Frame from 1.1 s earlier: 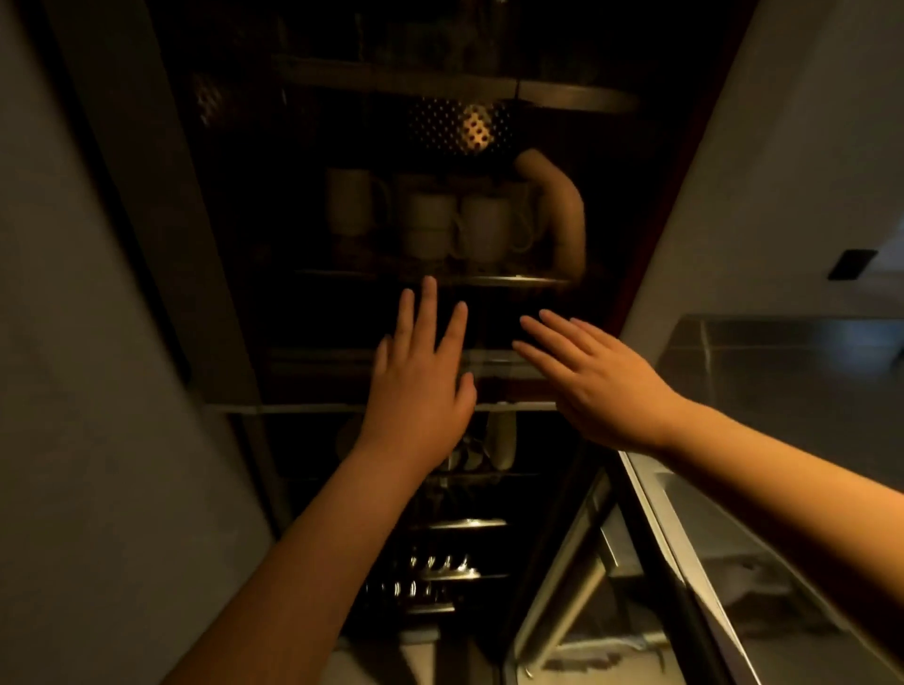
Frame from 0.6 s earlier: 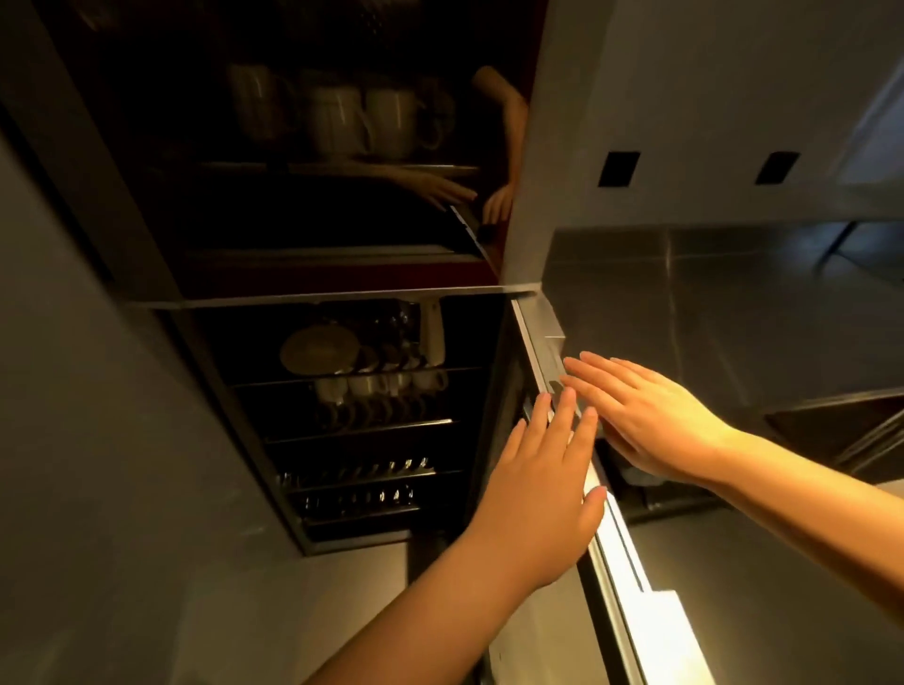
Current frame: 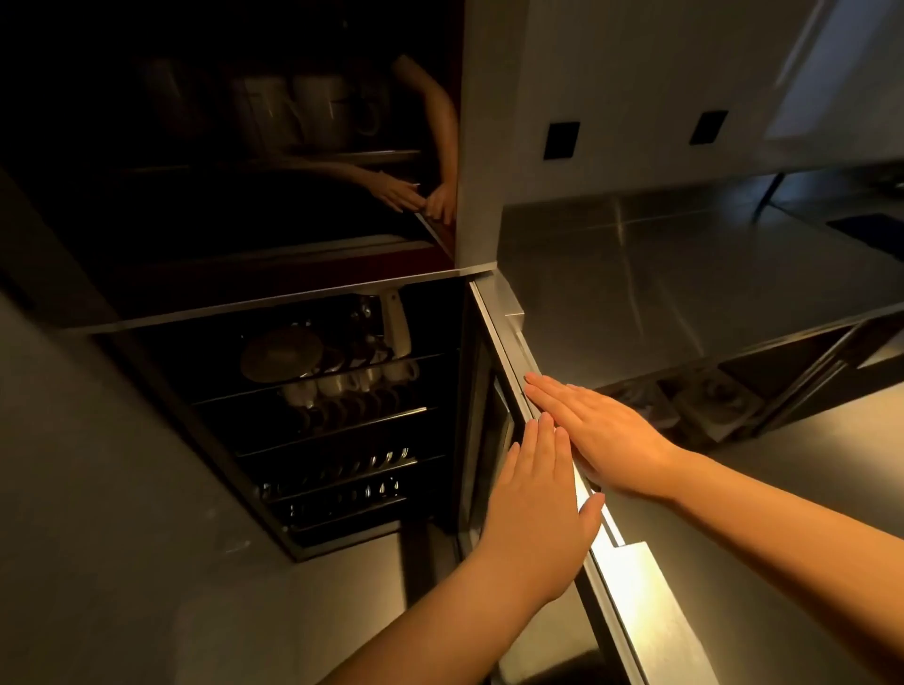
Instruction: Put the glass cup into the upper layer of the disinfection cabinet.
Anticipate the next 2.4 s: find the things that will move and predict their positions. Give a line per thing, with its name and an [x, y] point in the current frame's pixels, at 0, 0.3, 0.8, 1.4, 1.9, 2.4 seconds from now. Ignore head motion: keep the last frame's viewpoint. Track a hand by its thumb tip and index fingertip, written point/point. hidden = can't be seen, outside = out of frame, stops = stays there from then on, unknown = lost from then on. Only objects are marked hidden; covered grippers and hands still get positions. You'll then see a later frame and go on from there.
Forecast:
steel-framed glass cabinet door with recessed handle: [548, 501] [521, 516] [422, 512] [367, 451] [355, 419] [351, 410]
left hand: [600, 479]/[561, 409] [563, 488]/[534, 414] [415, 453]/[406, 389] [339, 406]/[293, 358] [312, 371]/[288, 330] [304, 355]/[292, 322]
right hand: [545, 438]/[524, 387] [515, 435]/[505, 384] [420, 442]/[408, 379] [355, 410]/[337, 348] [354, 390]/[320, 337] [346, 379]/[320, 327]

